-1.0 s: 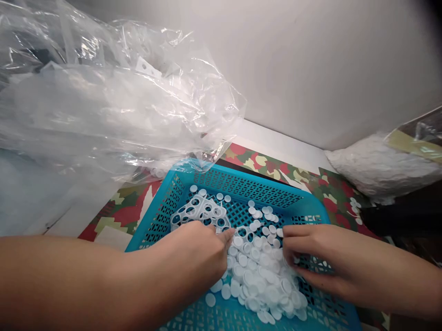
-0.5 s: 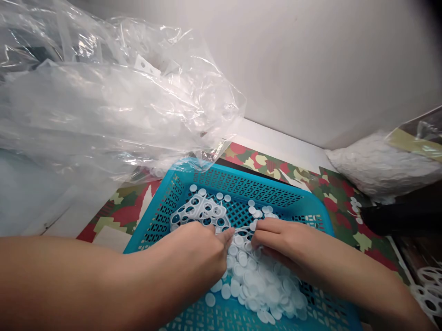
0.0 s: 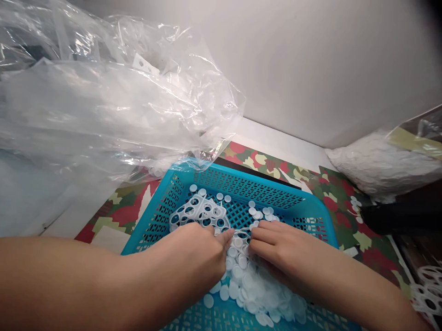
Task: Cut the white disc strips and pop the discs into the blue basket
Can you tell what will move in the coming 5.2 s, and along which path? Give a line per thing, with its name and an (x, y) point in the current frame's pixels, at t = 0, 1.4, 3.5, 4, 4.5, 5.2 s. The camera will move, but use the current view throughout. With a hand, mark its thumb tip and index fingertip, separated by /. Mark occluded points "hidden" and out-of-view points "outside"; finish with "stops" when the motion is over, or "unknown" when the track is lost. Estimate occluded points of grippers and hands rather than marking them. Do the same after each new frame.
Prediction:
white perforated disc sheet: (207, 216) (199, 223) (253, 263) (249, 267) (251, 269) (275, 272)
left hand: (201, 256)/(226, 246) (194, 267)/(230, 245) (229, 256)/(249, 260) (217, 142)/(215, 135) (238, 143)/(231, 145) (268, 264)/(249, 264)
right hand: (259, 260)/(255, 266) (308, 273)/(327, 297) unknown

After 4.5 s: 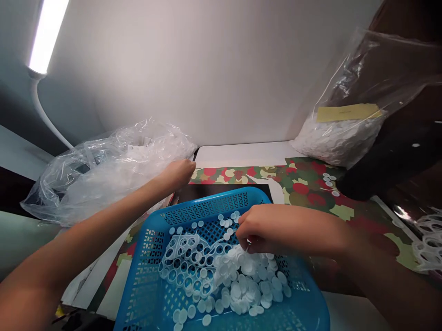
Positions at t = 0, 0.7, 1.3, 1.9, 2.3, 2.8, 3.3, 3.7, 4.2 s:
white perforated disc sheet: (204, 259) (223, 257) (208, 249) (205, 250) (199, 248) (201, 234) (205, 246) (199, 238) (200, 229)
left hand: (198, 172)/(196, 175) (217, 253)/(211, 259) (213, 236)/(212, 232) (202, 239)/(197, 248) (190, 233)/(185, 241) (191, 226)/(198, 237) (196, 238)/(208, 236) (190, 223)/(197, 229) (198, 221)/(201, 225)
right hand: (254, 245)/(261, 255) (257, 250)/(258, 261) (215, 247)/(222, 240) (219, 266)/(227, 261) (233, 305)/(238, 303) (219, 244)/(217, 233) (219, 241)/(214, 240) (225, 258)/(234, 271) (218, 244)/(208, 226)

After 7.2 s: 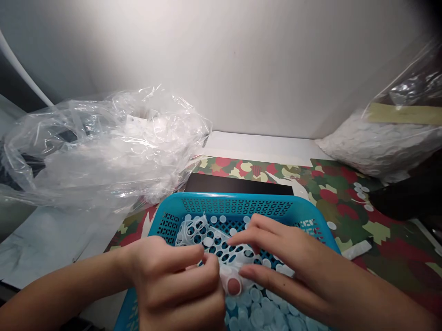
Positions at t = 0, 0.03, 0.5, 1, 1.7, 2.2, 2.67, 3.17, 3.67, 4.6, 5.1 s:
white perforated disc sheet: (222, 255) (221, 255) (229, 271) (233, 262) (228, 242) (237, 248) (224, 237) (222, 245) (219, 226) (218, 216) (212, 236)
left hand: (220, 302)/(200, 310) (218, 293)/(201, 307) (230, 278)/(217, 269) (235, 247)/(207, 251) (223, 232)/(205, 252) (229, 244)/(229, 248) (216, 224)/(217, 236) (227, 236)/(232, 248) (228, 214)/(231, 224) (221, 192)/(230, 195) (227, 219)/(253, 218)
right hand: (248, 275)/(232, 252) (246, 273)/(228, 256) (240, 289)/(242, 293) unknown

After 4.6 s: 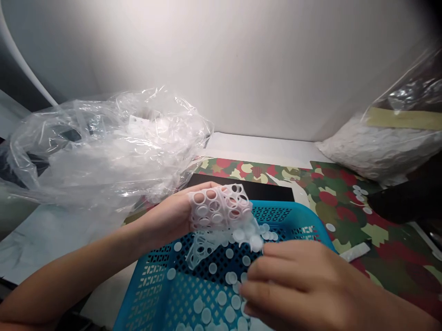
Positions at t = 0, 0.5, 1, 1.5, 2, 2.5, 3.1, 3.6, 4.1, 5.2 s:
white perforated disc sheet: (220, 216) (214, 236) (214, 221) (214, 233) (222, 233) (217, 231) (213, 224) (213, 228) (216, 229) (210, 229)
left hand: (223, 192)/(231, 196) (229, 218)/(254, 218) (222, 196)/(239, 193) (232, 214)/(254, 216) (237, 211)/(258, 220) (227, 202)/(248, 205) (219, 194)/(242, 193) (221, 216)/(249, 204) (220, 196)/(245, 192) (225, 210)/(249, 193)
right hand: (251, 308)/(254, 312) (230, 253)/(212, 249) unknown

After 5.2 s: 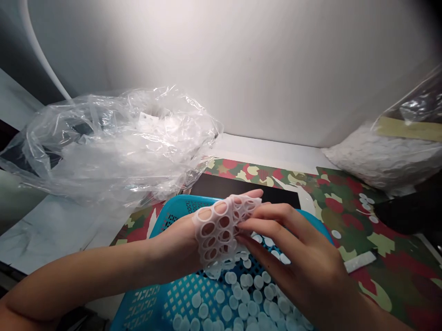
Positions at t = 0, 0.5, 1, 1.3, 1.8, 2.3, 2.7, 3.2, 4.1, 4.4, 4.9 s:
white perforated disc sheet: (221, 228) (221, 225) (223, 215) (218, 215) (220, 219) (218, 226) (216, 234) (217, 206) (228, 248) (240, 234) (242, 223)
left hand: (237, 210)/(260, 194) (225, 190)/(248, 183) (227, 192)/(243, 176) (218, 188)/(245, 177) (218, 190)/(247, 176) (220, 192)/(261, 182) (225, 199)/(262, 193) (215, 178)/(242, 176) (219, 228)/(222, 244) (234, 234)/(234, 222) (244, 219)/(239, 225)
right hand: (253, 235)/(242, 229) (245, 301)/(239, 307) unknown

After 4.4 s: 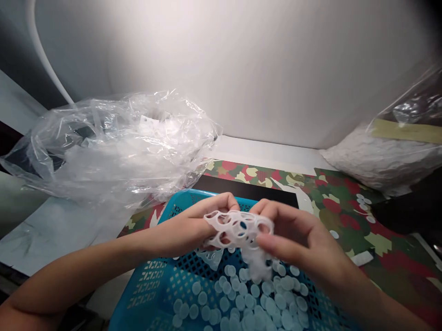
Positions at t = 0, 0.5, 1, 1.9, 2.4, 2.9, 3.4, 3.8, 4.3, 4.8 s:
white perforated disc sheet: (238, 234) (240, 223) (230, 226) (225, 233) (231, 227) (236, 233) (231, 234) (225, 227) (222, 227) (225, 237)
left hand: (232, 234)/(232, 222) (242, 219)/(238, 225) (243, 217)/(237, 217) (235, 216)/(231, 211) (245, 224)/(242, 223) (244, 221)/(240, 225) (243, 220)/(237, 223) (233, 203)/(228, 207) (233, 205)/(231, 210) (241, 218)/(248, 220)
right hand: (257, 239)/(265, 242) (258, 222)/(255, 208) (254, 232)/(254, 228) (253, 231)/(250, 217) (248, 232)/(256, 236) (253, 227)/(261, 232) (254, 223)/(255, 224) (255, 222)/(272, 227) (255, 218)/(254, 214) (246, 235)/(250, 254)

